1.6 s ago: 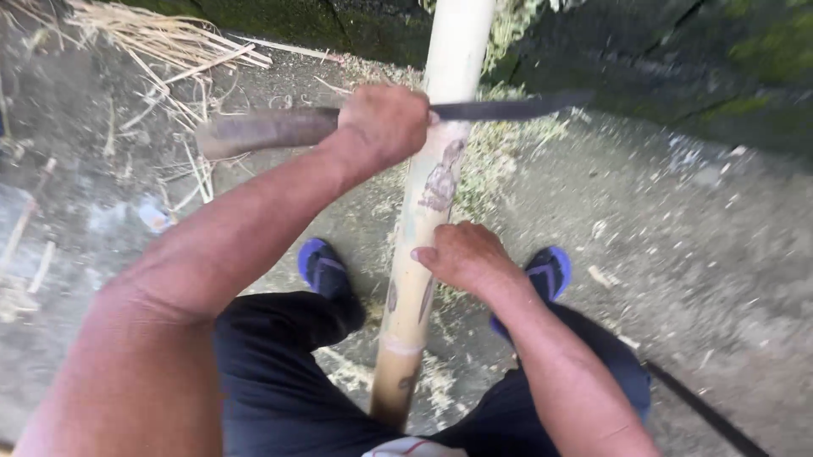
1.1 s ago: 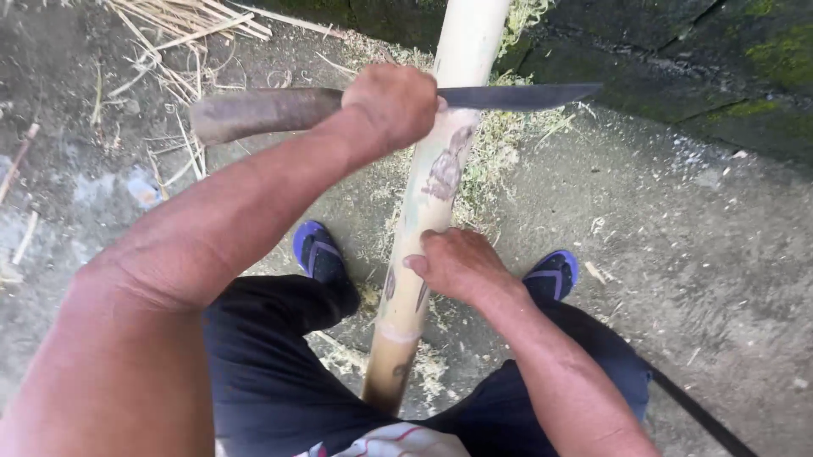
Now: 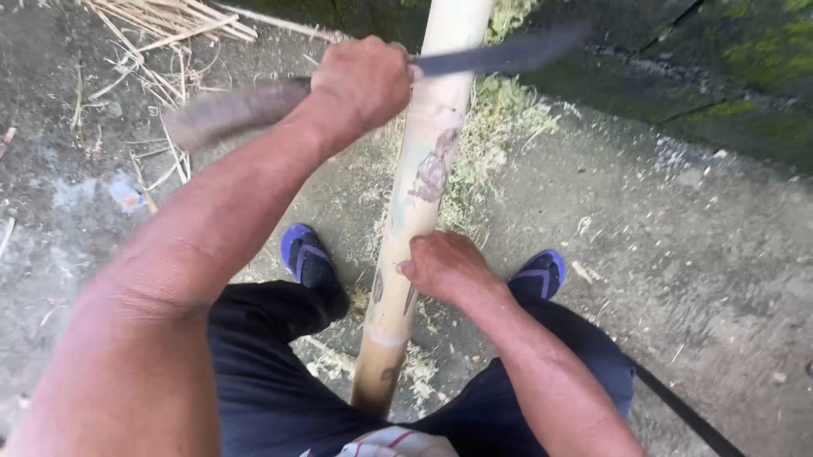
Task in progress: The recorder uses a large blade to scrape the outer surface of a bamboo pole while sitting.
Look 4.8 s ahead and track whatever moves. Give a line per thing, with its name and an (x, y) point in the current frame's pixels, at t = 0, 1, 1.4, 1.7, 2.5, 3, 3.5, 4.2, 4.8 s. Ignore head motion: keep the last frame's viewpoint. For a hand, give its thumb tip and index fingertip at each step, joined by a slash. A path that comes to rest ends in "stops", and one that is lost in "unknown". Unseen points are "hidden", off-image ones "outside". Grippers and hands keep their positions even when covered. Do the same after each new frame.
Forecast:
machete with wooden handle: (379, 79) (384, 114) (375, 93) (383, 62) (373, 57) (375, 80) (372, 27) (359, 16) (370, 100)
left hand: (409, 78)/(381, 91) (411, 95)/(388, 115) (415, 84)/(389, 96) (419, 64)/(393, 83) (432, 81)/(412, 82) (436, 76)/(412, 84) (432, 48)/(412, 54) (427, 28)/(407, 36) (423, 115)/(394, 119)
right hand: (400, 267)/(423, 265) (398, 272)/(424, 265) (400, 271)/(424, 265) (399, 271)/(425, 268) (399, 275)/(421, 272) (400, 274)/(421, 274) (399, 277)/(421, 275) (401, 278)/(422, 276) (486, 161)/(504, 142)

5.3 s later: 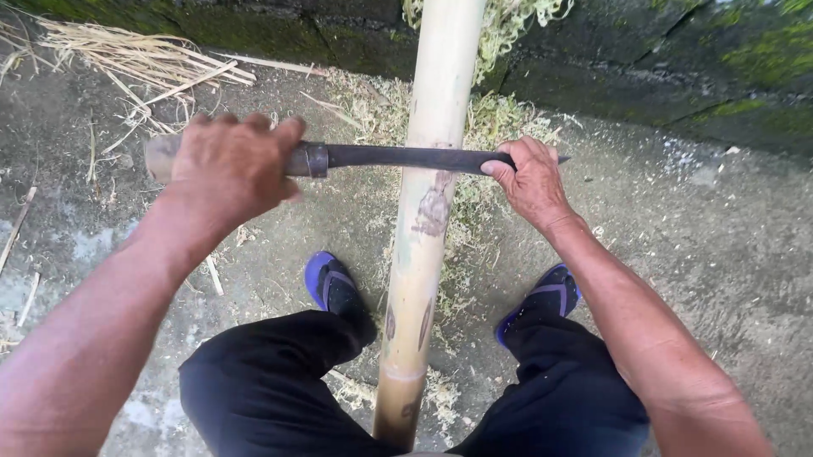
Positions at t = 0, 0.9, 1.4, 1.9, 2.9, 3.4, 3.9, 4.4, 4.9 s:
machete with wooden handle: (356, 156) (382, 180) (399, 69) (401, 93) (396, 141) (404, 127) (413, 105) (398, 136) (396, 151)
left hand: (312, 187)/(293, 163) (365, 185)/(345, 190) (391, 74)/(358, 84) (391, 98)/(354, 111) (394, 139)/(359, 153) (389, 139)/(356, 156) (389, 115)/(361, 130) (374, 142)/(355, 164) (375, 147)/(352, 161)
right hand: (483, 171)/(497, 161) (494, 179)/(517, 166) (507, 81)/(537, 58) (506, 92)/(536, 68) (504, 141)/(530, 130) (497, 129)/(515, 117) (500, 108)/(523, 83) (478, 141)/(504, 122) (482, 148)/(503, 133)

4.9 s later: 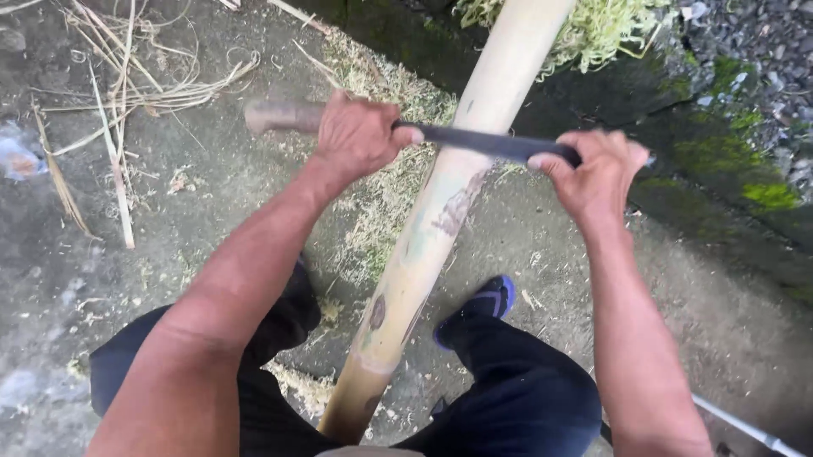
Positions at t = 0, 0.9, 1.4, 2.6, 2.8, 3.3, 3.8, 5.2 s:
machete with wooden handle: (447, 136) (461, 109) (462, 102) (482, 98) (473, 122) (474, 90) (463, 139) (465, 106)
left hand: (432, 125)/(392, 131) (454, 120)/(407, 125) (457, 126)/(405, 130) (471, 128)/(443, 117) (472, 124)/(441, 118) (470, 120)/(441, 118) (465, 138)/(438, 134) (462, 122)/(436, 119)
right hand: (537, 158)/(556, 148) (553, 146)/(568, 142) (552, 145)/(563, 144) (588, 216)/(618, 201) (598, 211)/(628, 198) (610, 211)/(638, 200) (619, 213)/(653, 200) (635, 224)/(678, 203)

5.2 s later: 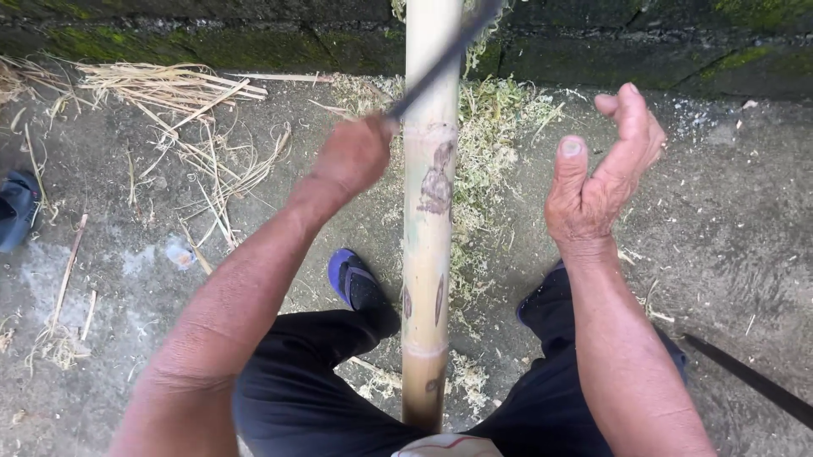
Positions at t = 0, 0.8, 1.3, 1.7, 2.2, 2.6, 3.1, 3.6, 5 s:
machete with wooden handle: (396, 112) (396, 113) (372, 142) (374, 142) (375, 102) (395, 98) (396, 109) (377, 141) (397, 81)
left hand: (394, 127)/(383, 134) (407, 116)/(392, 129) (413, 122)/(396, 136) (406, 136)/(394, 144) (409, 106)/(390, 117) (424, 96)/(403, 107) (418, 107)/(399, 116) (415, 121)/(397, 131) (400, 114)/(390, 125)
right hand: (570, 145)/(623, 98) (571, 142)/(623, 96) (570, 140)/(622, 95) (573, 145)/(625, 97) (579, 145)/(631, 98) stops

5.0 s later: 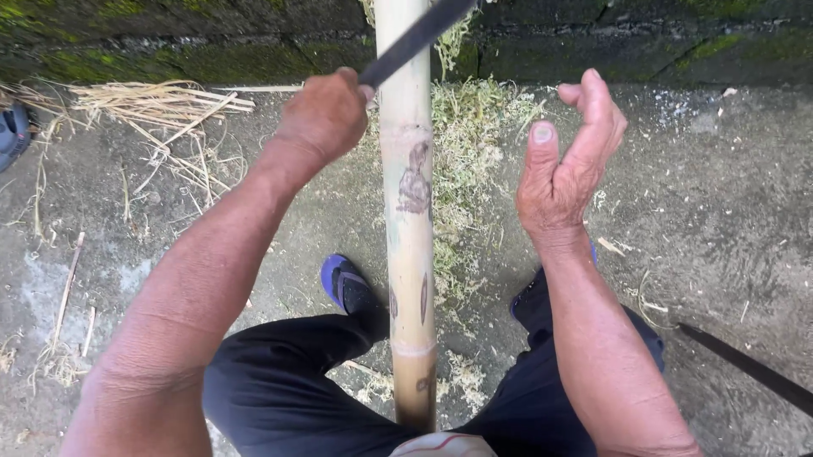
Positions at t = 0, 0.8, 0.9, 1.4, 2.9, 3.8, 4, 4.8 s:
machete with wooden handle: (368, 83) (365, 135) (375, 92) (346, 150) (371, 162) (385, 134) (395, 166) (373, 202)
left hand: (372, 114)/(366, 125) (386, 122)/(376, 135) (386, 102)/(376, 116) (390, 126)/(378, 142) (376, 145)/(360, 162) (375, 137)/(371, 159) (381, 164)/(372, 178) (301, 215)/(311, 186)
right hand: (542, 134)/(586, 85) (543, 133)/(589, 83) (543, 134)/(588, 85) (548, 130)/(594, 81) (547, 134)/(598, 85) (532, 135)/(582, 83) (529, 131)/(566, 95) (511, 163)/(495, 176)

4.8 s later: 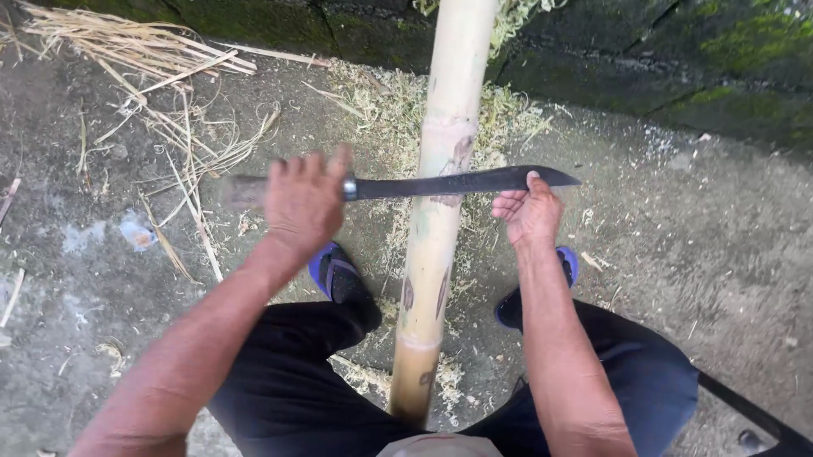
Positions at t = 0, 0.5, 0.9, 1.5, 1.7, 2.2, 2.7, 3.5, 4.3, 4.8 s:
machete with wooden handle: (400, 188) (425, 139) (423, 137) (439, 117) (437, 132) (424, 142) (416, 149) (418, 141) (429, 141) (447, 158)
left hand: (328, 189)/(343, 160) (348, 128)/(335, 137) (350, 129)/(340, 141) (355, 130)/(347, 136) (354, 128)/(347, 133) (359, 126)/(349, 135) (355, 129)/(353, 132) (359, 127)/(353, 133) (361, 132)/(352, 135) (366, 145)/(356, 154)
right hand: (535, 173)/(517, 183) (560, 139)/(542, 139) (560, 129)/(541, 131) (575, 116)/(556, 123) (575, 119)/(555, 126) (569, 130)/(546, 132) (559, 151)/(540, 149) (558, 136)/(539, 135) (573, 114)/(556, 121) (577, 119)/(561, 125)

